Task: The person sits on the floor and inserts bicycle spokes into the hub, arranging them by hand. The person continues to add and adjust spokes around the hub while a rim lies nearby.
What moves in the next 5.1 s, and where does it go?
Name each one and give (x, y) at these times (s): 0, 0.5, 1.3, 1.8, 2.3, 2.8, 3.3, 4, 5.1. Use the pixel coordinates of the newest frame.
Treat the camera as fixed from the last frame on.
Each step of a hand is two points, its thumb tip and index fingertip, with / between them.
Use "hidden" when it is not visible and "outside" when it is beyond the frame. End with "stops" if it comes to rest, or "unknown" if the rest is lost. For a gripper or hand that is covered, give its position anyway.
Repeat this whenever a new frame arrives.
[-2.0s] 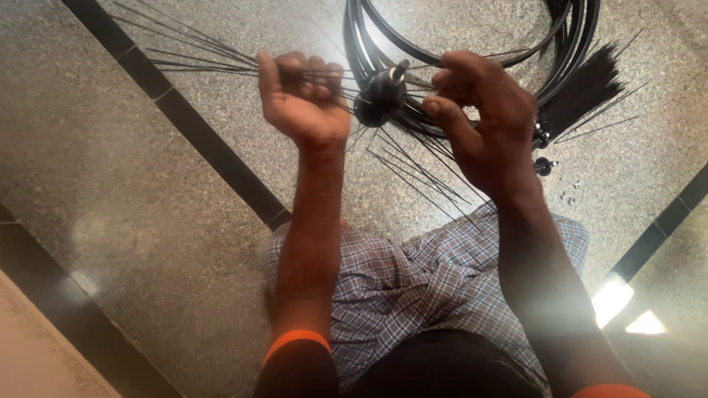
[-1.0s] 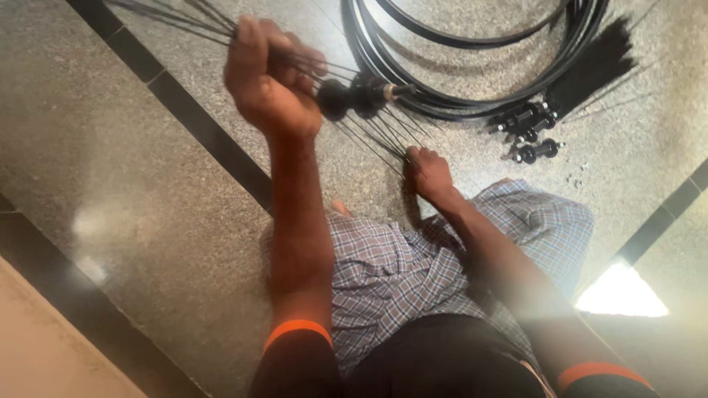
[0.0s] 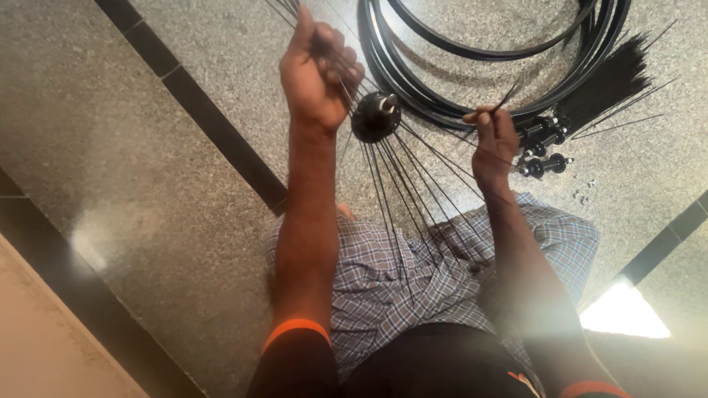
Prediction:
black hub with spokes threaded in: (376, 116) (378, 111) (386, 108) (385, 108) (388, 107) (389, 106) (387, 104) (383, 113) (417, 141)
small bunch of black spokes: (493, 112) (643, 91) hidden (467, 118) (465, 108) (439, 103) hidden (472, 104) (520, 79)
left hand: (295, 13)/(322, 47) (298, 12)/(324, 49) (303, 15)/(329, 52) (298, 12)/(324, 54) (300, 10)/(327, 51) (300, 9)/(326, 50) (297, 8)/(326, 53) (283, 13)/(316, 53) (349, 60)/(372, 84)
right hand: (483, 119)/(476, 118) (651, 95)/(636, 84) (493, 112)/(477, 104) (502, 92)/(483, 91) (486, 84)/(469, 85) (468, 82)/(453, 83) (451, 81)/(437, 86) (523, 75)/(505, 81) (520, 164)/(502, 142)

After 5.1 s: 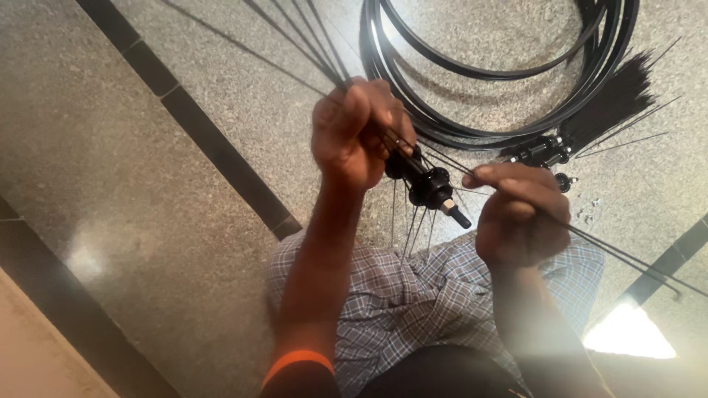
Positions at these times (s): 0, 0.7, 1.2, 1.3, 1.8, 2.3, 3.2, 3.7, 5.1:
black hub with spokes threaded in: (420, 179) (419, 182) (417, 177) (416, 173) (417, 169) (427, 174) (444, 164) (464, 166) (463, 172)
small bunch of black spokes: (537, 212) (531, 201) (531, 172) (534, 174) (585, 197) (566, 180) hidden hidden hidden
bare black bicycle hub: (547, 156) (547, 156) (547, 156) (547, 156) (547, 156) hidden hidden (542, 159) (517, 175)
left hand: (351, 98)/(374, 121) (350, 93)/(377, 117) (340, 83)/(369, 111) (335, 80)/(367, 113) (339, 83)/(366, 109) (357, 86)/(383, 109) (363, 70)/(387, 104) (386, 68)/(414, 101) (387, 70)/(414, 109)
right hand: (527, 207)/(508, 182) (505, 194)/(489, 168) (458, 161)/(457, 155) (481, 164)/(477, 156) (608, 235)/(608, 196) (566, 165)/(556, 150) (513, 149)/(521, 140) (556, 154)/(574, 152) (548, 167)/(563, 146)

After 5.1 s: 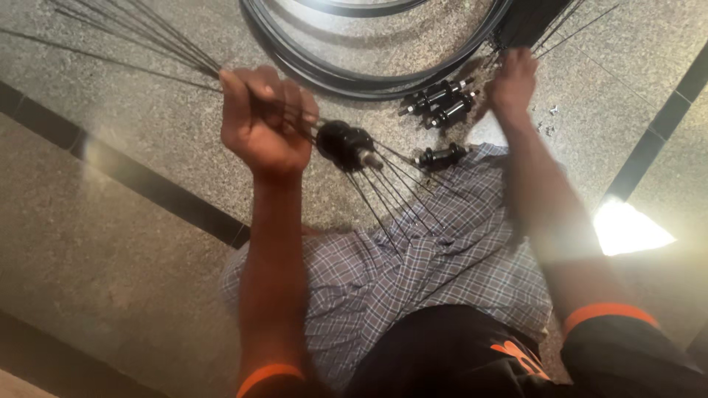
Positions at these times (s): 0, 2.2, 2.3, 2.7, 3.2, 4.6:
black hub with spokes threaded in: (345, 145) (436, 104) (432, 103) (418, 128) (356, 184) (322, 183)
large bundle of black spokes: (529, 20) hidden (506, 21) (514, 27) (469, 48) (350, 111)
left hand: (216, 76)/(263, 103) (332, 3)/(374, 49) (329, 4)/(370, 50) (304, 26)/(349, 75) (239, 112)/(282, 142) (214, 115)/(253, 137)

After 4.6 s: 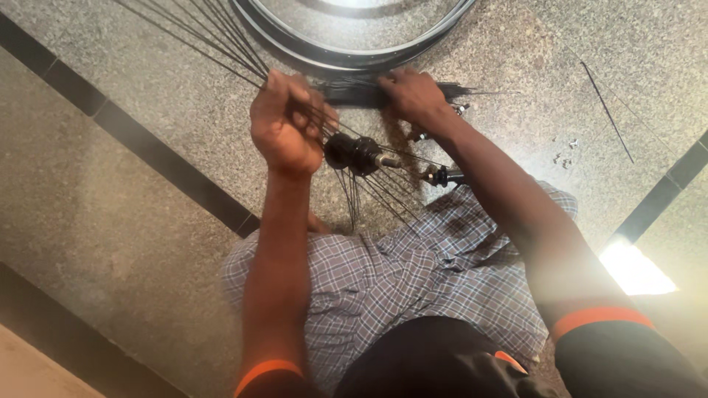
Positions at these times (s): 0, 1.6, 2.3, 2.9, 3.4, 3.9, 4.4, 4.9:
black hub with spokes threaded in: (354, 153) (201, 117) (280, 125) (303, 135) (305, 134) (301, 132) (282, 128) (278, 127)
large bundle of black spokes: (385, 93) (369, 78) stops
bare black bicycle hub: hidden (169, 32) (383, 28) outside stops
stray black spokes: (607, 112) (607, 112) (607, 112) (572, 79) (502, 75) (443, 74) hidden hidden
left hand: (267, 75)/(298, 102) (109, 117)/(154, 119) (162, 82)/(208, 100) (174, 74)/(224, 103) (178, 69)/(228, 98) (178, 69)/(230, 94) (169, 90)/(218, 102) (137, 78)/(188, 96)
right hand: (391, 104)/(380, 82) (183, 46)/(187, 36) (404, 26)/(395, 13) (562, 74)/(572, 73) (504, 97)/(514, 79) (418, 84)/(417, 85) (391, 88)/(396, 83) (494, 22)/(478, 26)

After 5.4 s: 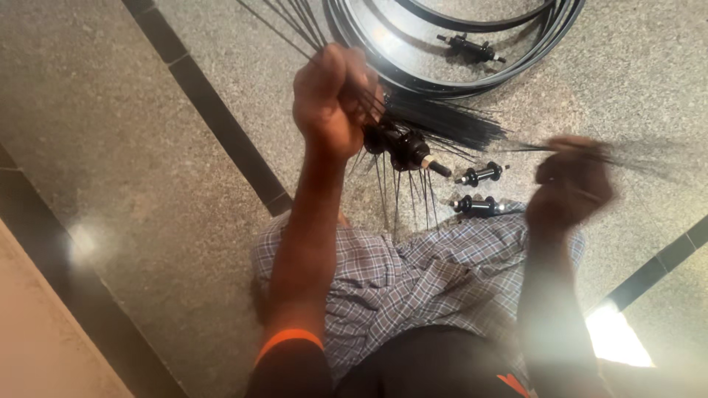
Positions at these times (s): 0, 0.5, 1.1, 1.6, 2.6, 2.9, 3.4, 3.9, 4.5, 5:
black hub with spokes threaded in: (398, 145) (412, 148) (415, 149) (414, 146) (408, 137) (410, 136) (411, 136) (410, 149) (409, 142) (410, 133)
small bunch of black spokes: (575, 154) (561, 216) (547, 194) (546, 181) (589, 195) (594, 192) (533, 177) (571, 232) (557, 197) (529, 172)
left hand: (326, 60)/(347, 95) (348, 66)/(368, 93) (352, 66)/(370, 92) (346, 61)/(363, 90) (316, 54)/(350, 83) (319, 54)/(352, 83) (325, 47)/(355, 77) (313, 63)/(343, 95) (319, 52)/(348, 86) (314, 46)/(341, 80)
right hand: (570, 147)/(561, 144) (584, 235)/(566, 201) (524, 190)/(518, 165) (521, 180)/(512, 152) (615, 224)/(591, 184) (614, 212)/(590, 178) (487, 146)/(482, 139) (563, 235)/(547, 200) (529, 192)/(511, 162) (458, 156)/(456, 135)

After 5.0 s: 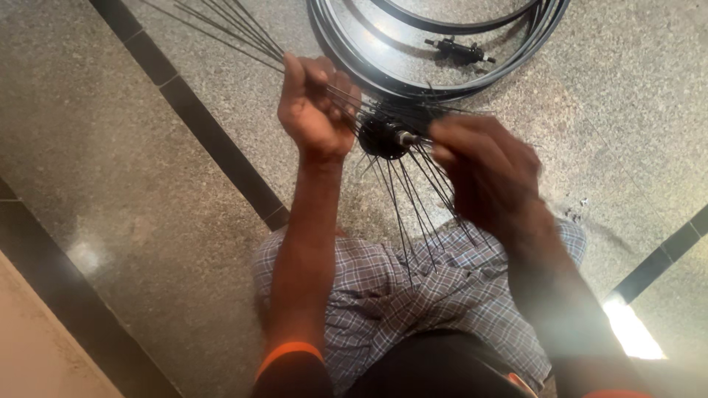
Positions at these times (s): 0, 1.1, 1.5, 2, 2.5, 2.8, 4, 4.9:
small bunch of black spokes: (498, 160) (565, 160) (562, 133) (536, 97) (534, 71) (516, 64) (563, 56) (494, 62)
left hand: (285, 59)/(315, 89) (294, 51)/(318, 82) (291, 50)/(318, 81) (293, 50)/(320, 80) (293, 43)/(321, 72) (292, 43)/(322, 71) (286, 45)/(317, 72) (295, 45)/(325, 75)
right hand: (429, 151)/(426, 132) (547, 163)/(505, 139) (550, 130)/(507, 121) (511, 95)/(477, 108) (512, 69)/(486, 89) (478, 63)/(463, 83) (524, 70)/(519, 40) (469, 61)/(463, 40)

